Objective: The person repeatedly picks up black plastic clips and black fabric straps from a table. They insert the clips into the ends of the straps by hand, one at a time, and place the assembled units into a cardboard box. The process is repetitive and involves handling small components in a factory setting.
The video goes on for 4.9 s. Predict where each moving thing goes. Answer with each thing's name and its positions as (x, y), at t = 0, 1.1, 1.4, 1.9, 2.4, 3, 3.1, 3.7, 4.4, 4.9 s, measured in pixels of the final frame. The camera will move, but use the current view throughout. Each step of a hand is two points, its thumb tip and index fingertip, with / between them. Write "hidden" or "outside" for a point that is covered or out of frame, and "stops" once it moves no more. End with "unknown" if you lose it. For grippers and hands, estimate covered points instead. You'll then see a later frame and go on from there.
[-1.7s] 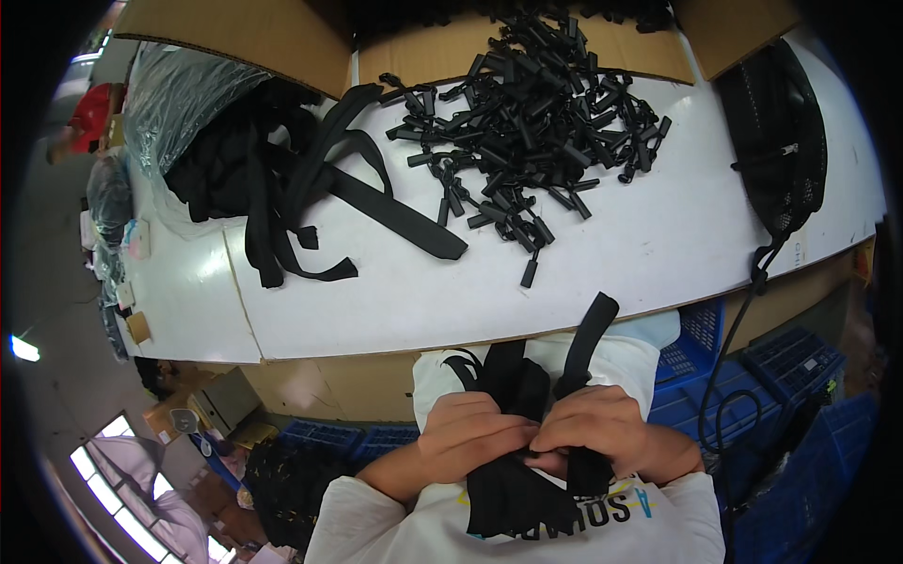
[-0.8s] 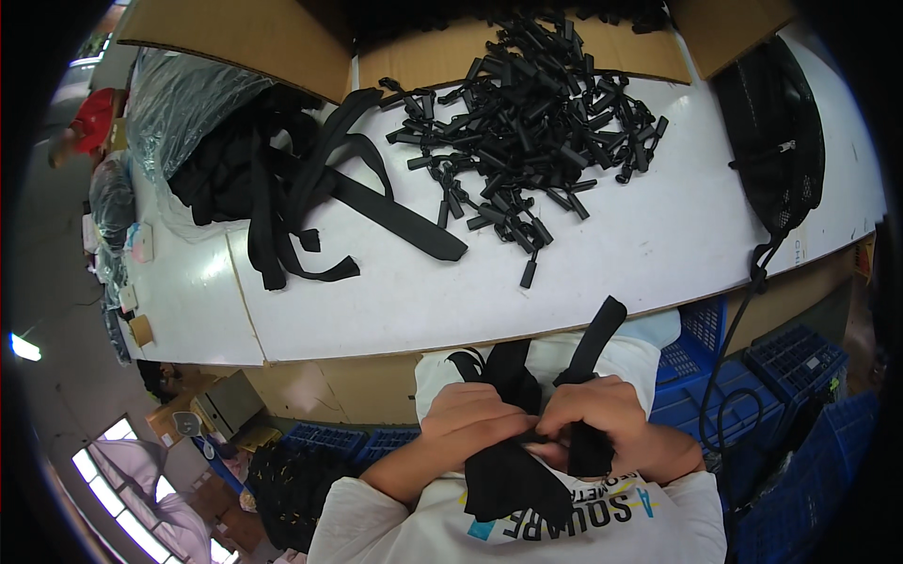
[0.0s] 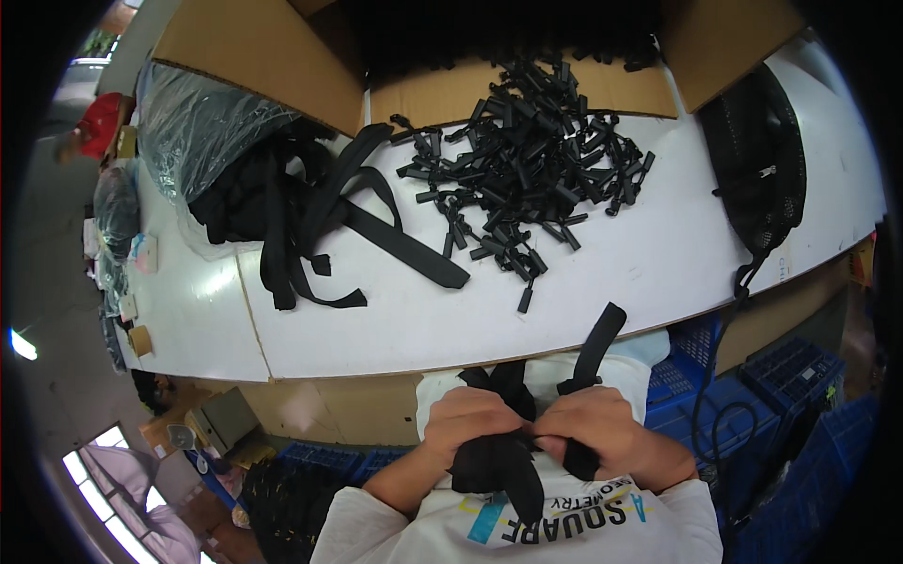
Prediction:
bundle of black fabric straps: (497, 446) (515, 444) (519, 437) (487, 394) (465, 385) (455, 385) (452, 383) (468, 371) (501, 383) (392, 376)
black fabric strap: (584, 381) (600, 378) (579, 367) (631, 398) hidden hidden hidden hidden hidden hidden
black fabric strap: hidden hidden hidden hidden hidden hidden hidden hidden (547, 333) (694, 428)
left hand: (517, 448)/(516, 422) (540, 447)/(543, 420) (538, 454)/(534, 422) (506, 400)/(507, 390) (480, 378)/(495, 378) (467, 382)/(491, 380) (464, 381)/(490, 378) (491, 361)/(503, 359) (530, 388)/(547, 367) (383, 354)/(405, 346)
right hand: (534, 444)/(539, 428) (548, 443)/(557, 431) (536, 441)/(543, 423) (675, 406)/(653, 390) (698, 338)/(710, 332) (502, 445)/(496, 370) (495, 442)/(490, 373) (515, 420)/(511, 385) (571, 309)/(557, 335) (749, 403)/(714, 383)

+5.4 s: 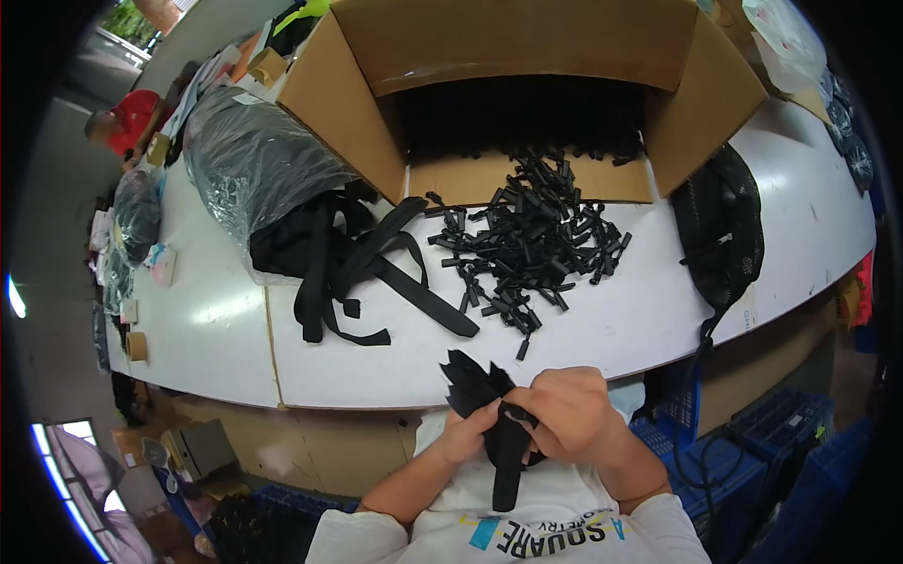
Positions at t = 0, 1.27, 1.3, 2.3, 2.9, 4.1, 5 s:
bundle of black fabric straps: (487, 406) (425, 426) (426, 428) (463, 390) (442, 416) (462, 409) (449, 400)
left hand: (491, 405)/(525, 401) (392, 427)/(427, 429) (392, 430)/(431, 432) (484, 434)/(493, 390) (406, 402)/(428, 414) (498, 425)/(501, 421) (480, 417)/(467, 428)
right hand: (520, 414)/(513, 396) (499, 461)/(496, 452) (490, 459)/(488, 452) (483, 437)/(484, 437) (493, 440)/(480, 431) (515, 418)/(527, 426) (605, 303)/(604, 288)

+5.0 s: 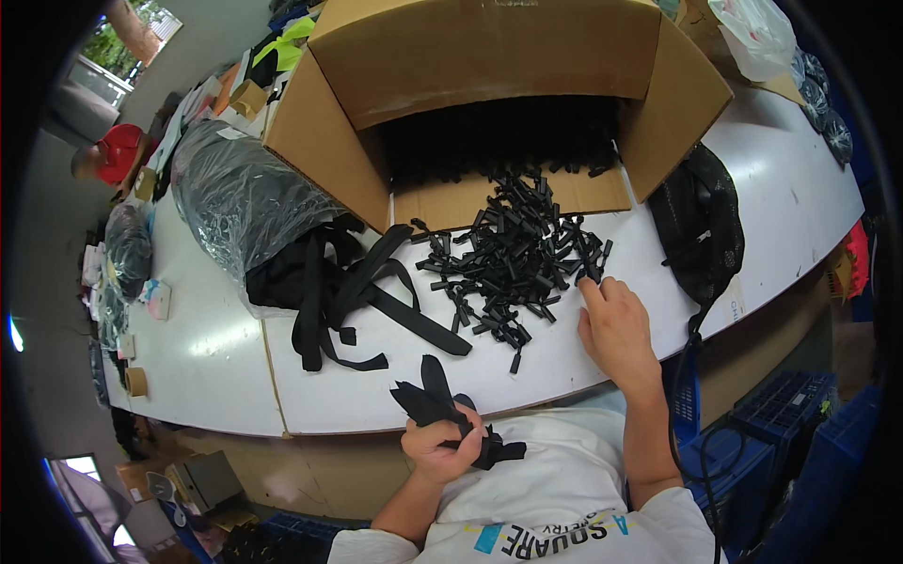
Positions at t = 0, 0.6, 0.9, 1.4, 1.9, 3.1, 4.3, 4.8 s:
bundle of black fabric straps: (449, 416) (447, 413) (442, 406) (446, 408) (449, 411) (498, 393) (484, 388) (448, 372)
small black plastic clip: (581, 278) (586, 277) (588, 275) (609, 298) (602, 290) (559, 391) (529, 409) (528, 367)
left hand: (481, 430)/(469, 440) (477, 415)/(470, 419) (473, 403)/(469, 399) (475, 406)/(477, 401) (468, 406)/(464, 400) (527, 393)/(532, 377) (514, 394)/(519, 379) (495, 397)/(494, 386)
right hand: (592, 310)/(590, 296) (591, 308)/(592, 297) (594, 302)/(590, 288) (612, 288)/(605, 285) (587, 298)/(597, 280) (556, 382)/(554, 374) (530, 409)/(524, 406) (520, 405)/(513, 402)

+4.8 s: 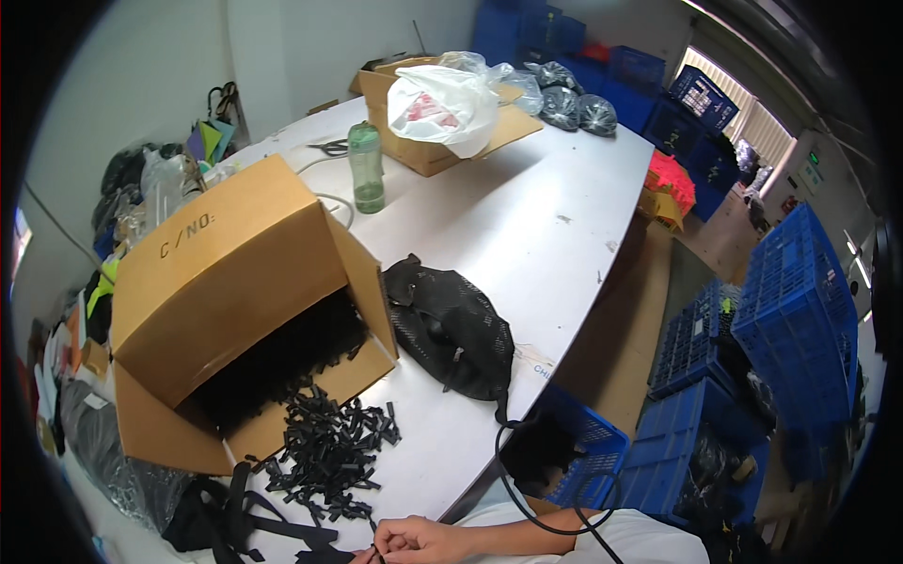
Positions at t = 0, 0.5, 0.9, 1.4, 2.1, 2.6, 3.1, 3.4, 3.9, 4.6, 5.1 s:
bundle of black fabric straps: (327, 556) hidden hidden hidden hidden outside (363, 562) (361, 563) outside outside outside
small black plastic clip: (374, 529) hidden hidden hidden hidden hidden (407, 541) (404, 542) (407, 540) (406, 542) hidden
left hand: (373, 557)/(368, 550) (371, 555)/(366, 548) (373, 558)/(367, 552) (374, 561)/(368, 553) (379, 558)/(371, 553) (391, 557)/(388, 544) (392, 554)/(386, 544) (391, 553)/(385, 544) (392, 556)/(384, 546) (396, 554)/(390, 547) (388, 560)/(383, 552)
right hand: (388, 556)/(385, 555) (381, 553)/(384, 550) (386, 561)/(386, 559) (403, 540)/(400, 542) (390, 552)/(394, 554) (408, 536)/(397, 543) (405, 527)/(401, 531) (402, 532)/(397, 531) (407, 545)/(394, 533) (417, 545)/(401, 537) (411, 562)/(406, 552)

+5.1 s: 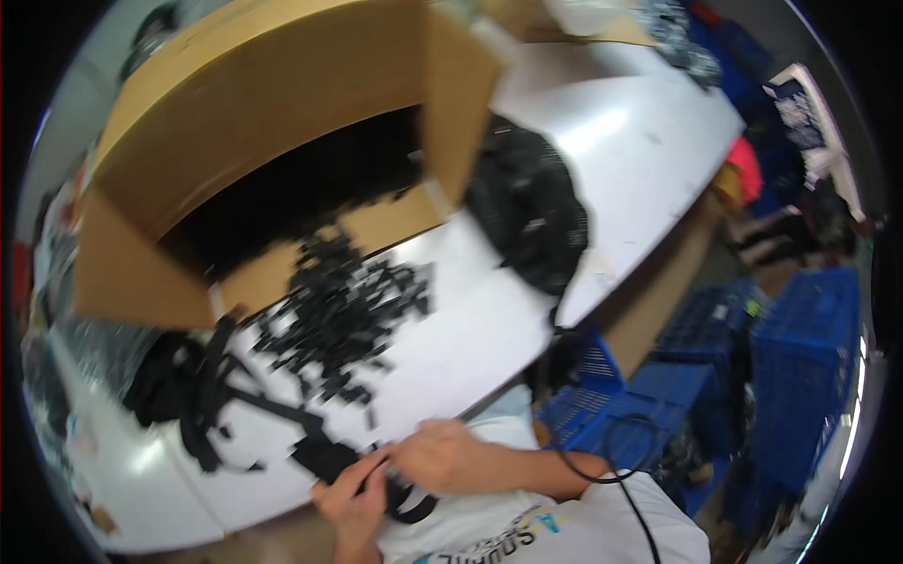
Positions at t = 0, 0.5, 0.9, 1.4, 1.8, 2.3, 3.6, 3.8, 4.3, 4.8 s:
bundle of black fabric straps: (346, 471) (322, 456) (313, 450) (317, 451) (321, 452) (322, 456) (307, 464) (315, 470) (345, 481) (360, 483)
left hand: (380, 463)/(378, 454) (362, 455)/(357, 449) (362, 457)/(353, 449) (370, 463)/(361, 455) (373, 463)/(366, 457) (371, 464)/(365, 461) (363, 472)/(363, 471) (352, 474)/(354, 469) (377, 478)/(381, 475) (397, 480)/(392, 474)
right hand: (406, 470)/(404, 458) (373, 450)/(379, 451) (376, 451)/(372, 450) (369, 450)/(374, 452) (371, 451)/(376, 454) (375, 458)/(381, 456) (370, 470)/(363, 465) (378, 473)/(373, 466) (407, 477)/(396, 475) (414, 474)/(402, 470)

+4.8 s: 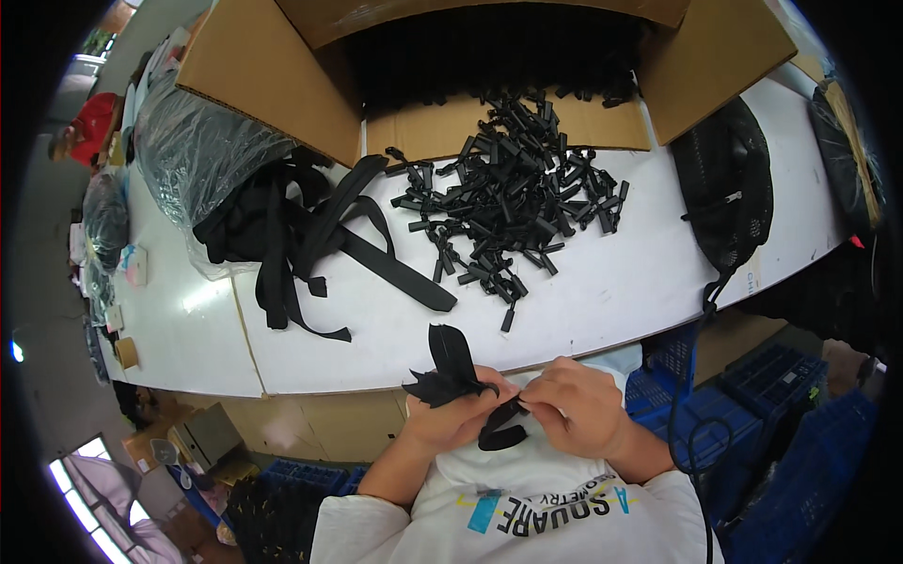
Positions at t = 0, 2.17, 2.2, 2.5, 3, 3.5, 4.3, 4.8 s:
bundle of black fabric straps: (461, 389) (469, 377) (469, 377) (466, 381) (469, 379) (465, 383) (473, 376) (470, 371)
right hand: (531, 400)/(529, 391) (516, 410)/(526, 397) (516, 409)/(527, 396) (517, 406)/(528, 394) (518, 410)/(529, 398) (517, 407)/(528, 395) stops

